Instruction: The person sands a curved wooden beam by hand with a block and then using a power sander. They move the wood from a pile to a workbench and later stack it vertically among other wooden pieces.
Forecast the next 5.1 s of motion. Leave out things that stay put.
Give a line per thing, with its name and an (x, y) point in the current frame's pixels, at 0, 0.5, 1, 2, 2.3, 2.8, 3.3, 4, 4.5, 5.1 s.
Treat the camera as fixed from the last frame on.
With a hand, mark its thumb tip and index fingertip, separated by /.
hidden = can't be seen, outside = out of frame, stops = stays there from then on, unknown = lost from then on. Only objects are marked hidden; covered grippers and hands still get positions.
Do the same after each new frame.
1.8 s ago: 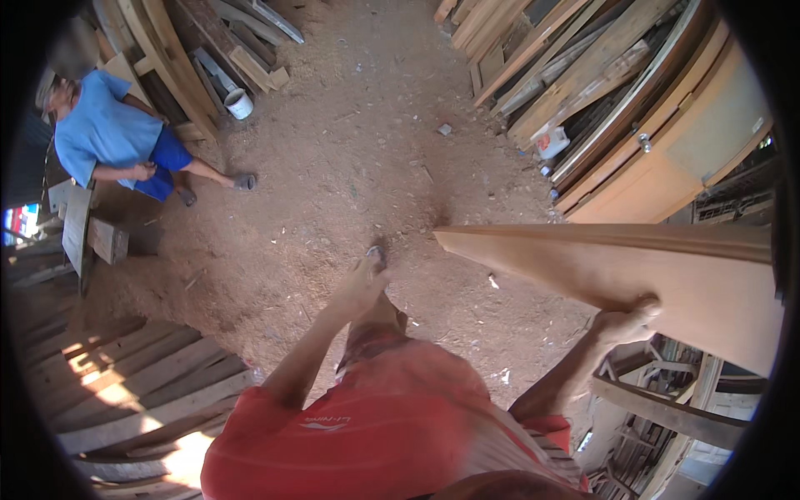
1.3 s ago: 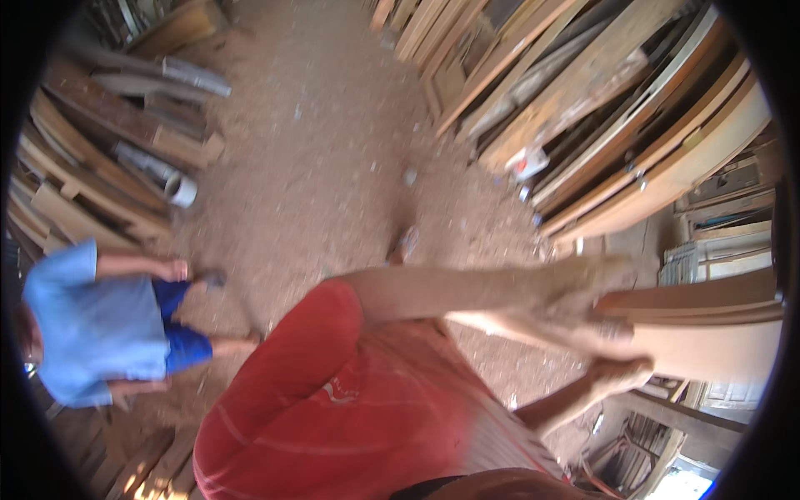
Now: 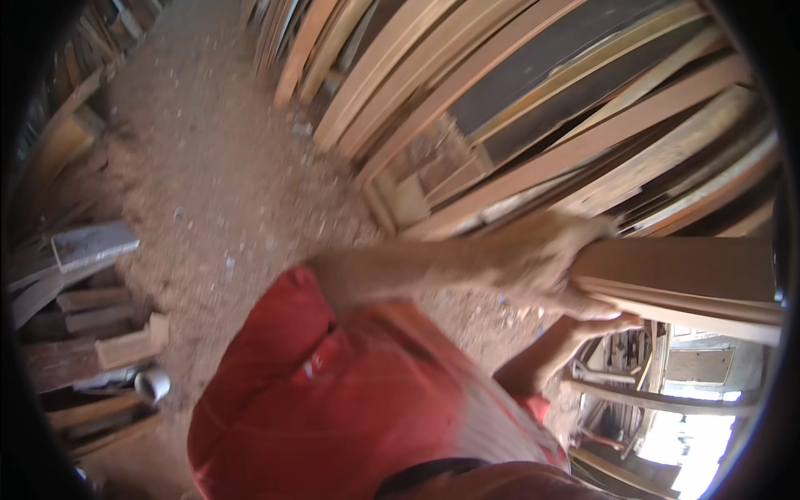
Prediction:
wide pale grooved wooden beam: (619, 285) (527, 141) (592, 111) (542, 86) (516, 123) (496, 102) (479, 85) (450, 67) (443, 40) (423, 17)
reddish grooved wooden beam: (381, 60) (381, 60) (381, 60) (457, 34) (397, 24) (270, 15) (189, 69) (183, 77) (176, 93) (177, 68)
left hand: (596, 316)/(614, 257) (520, 150)/(528, 112) (505, 48)/(513, 49) (496, 19)/outside outside outside outside outside outside outside
right hand: (619, 308)/(621, 259) (538, 155)/(532, 143) (535, 118)/(531, 128) (521, 85)/(522, 114) (535, 126)/(540, 144) (528, 117)/(534, 122) (525, 70)/(542, 81) (495, 27)/(508, 43) (485, 3)/(490, 22) outside/(481, 4)

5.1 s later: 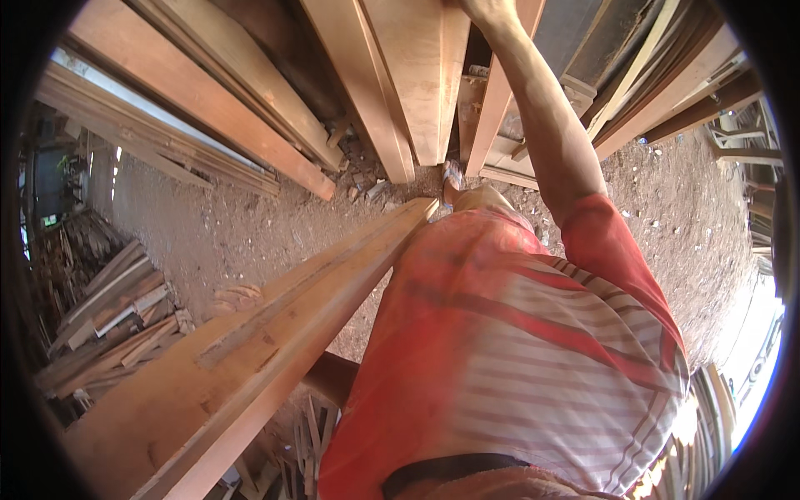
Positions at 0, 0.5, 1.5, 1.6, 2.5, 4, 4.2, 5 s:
wide pale grooved wooden beam: (419, 44) outside outside outside hidden hidden hidden hidden
reddish grooved wooden beam: (269, 337) (276, 327) (264, 162) (279, 113) outside outside outside hidden
left hand: (217, 326)/(209, 291) (215, 311)/(206, 278) (199, 225)/(209, 162) (205, 185)/(203, 121) outside (445, 203)/(442, 203) (549, 167)/(544, 170) (678, 242)/(671, 235)
right hand: outside outside (290, 258)/(285, 133) (306, 195)/(331, 97) outside (553, 309)/(545, 318) (565, 325)/(558, 332) (585, 358)/(575, 357)

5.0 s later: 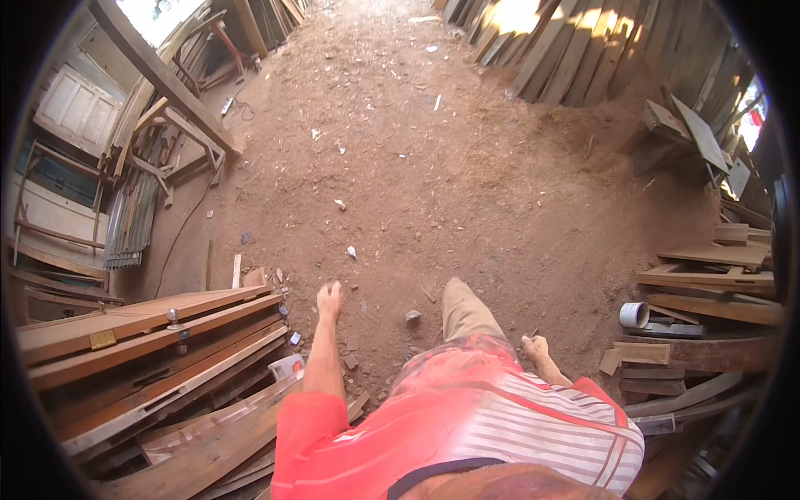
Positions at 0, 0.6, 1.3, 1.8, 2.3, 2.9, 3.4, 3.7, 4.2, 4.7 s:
left hand: (339, 284)/(338, 293) (340, 262)/(342, 268) (271, 102)/(273, 108) (276, 117)/(275, 121) (285, 73)/(288, 80) (265, 20)/(266, 23) (267, 43)/(267, 47) (265, 28)/(267, 33) (245, 38)/(246, 38) (253, 37)/(255, 39)
right hand: (521, 338)/(523, 346) (444, 139)/(450, 146) (399, 96)/(406, 103) (392, 82)/(399, 87) (335, 25)/(339, 29) (345, 24)/(349, 27) (327, 8)/(330, 12) (320, 4)/(326, 7) (280, 0)/(283, 3) outside

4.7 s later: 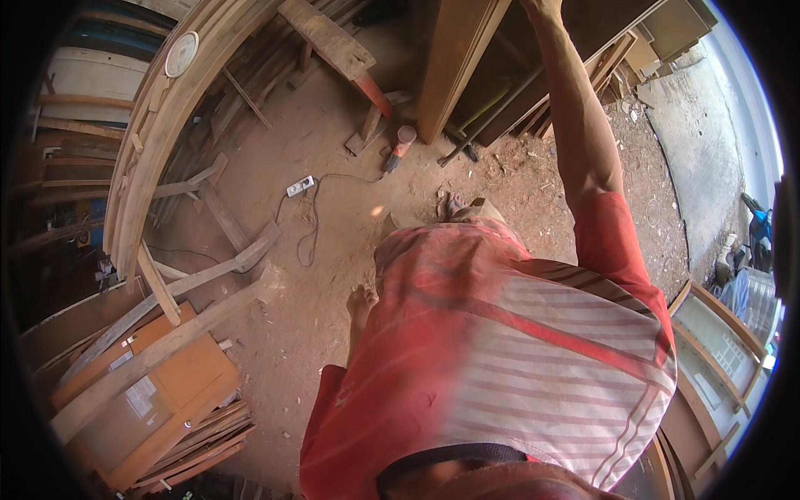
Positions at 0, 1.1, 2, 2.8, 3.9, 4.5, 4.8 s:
long wooden beam with orange patches: (468, 37) (615, 85) (394, 409) (257, 230) (168, 247) (197, 279) (210, 280)
left hand: (364, 284)/(365, 289) (503, 90)/(499, 74) (459, 286)/(446, 233) (259, 280)/(278, 227) (195, 269)/(200, 248) (179, 302)/(189, 280) (185, 305)/(197, 287)
right hand: outside (555, 141)/(550, 100) (571, 304)/(568, 203) (398, 240)/(404, 195) (284, 225)/(301, 203) (236, 278)/(259, 251) (215, 275)/(245, 257)

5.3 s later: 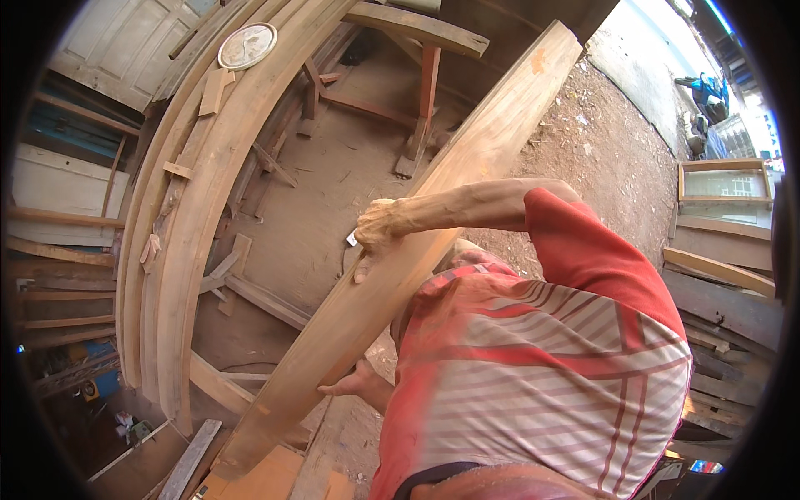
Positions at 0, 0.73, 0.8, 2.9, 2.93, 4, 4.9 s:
long wooden beam with orange patches: (375, 287) (332, 190) (335, 176) (300, 177) (298, 175) (332, 129) (281, 203)
left hand: (314, 387)/(317, 360) (291, 354)/(293, 320) (290, 358)/(292, 323) (253, 335)/(260, 335) (251, 337)/(259, 336) (318, 184)/(291, 154) unknown
right hand: (358, 281)/(381, 246) (290, 214)/(316, 197) (290, 212)/(316, 195) (355, 100)/(360, 115) (355, 99)/(360, 115) (494, 199)/(503, 205) (445, 171)/(453, 177)

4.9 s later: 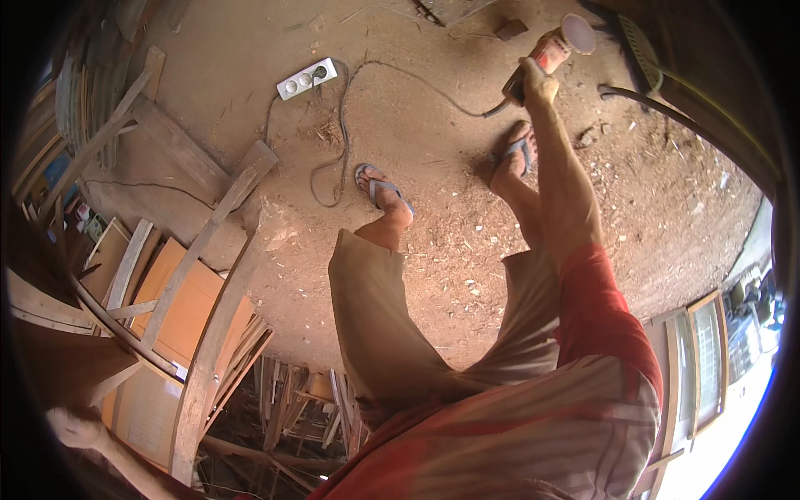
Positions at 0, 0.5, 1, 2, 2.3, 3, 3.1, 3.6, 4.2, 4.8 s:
red corded power disc sander: (545, 57) outside hidden hidden hidden hidden hidden hidden hidden hidden
right hand: (518, 58)/(524, 72) (492, 448)/(588, 380) unknown

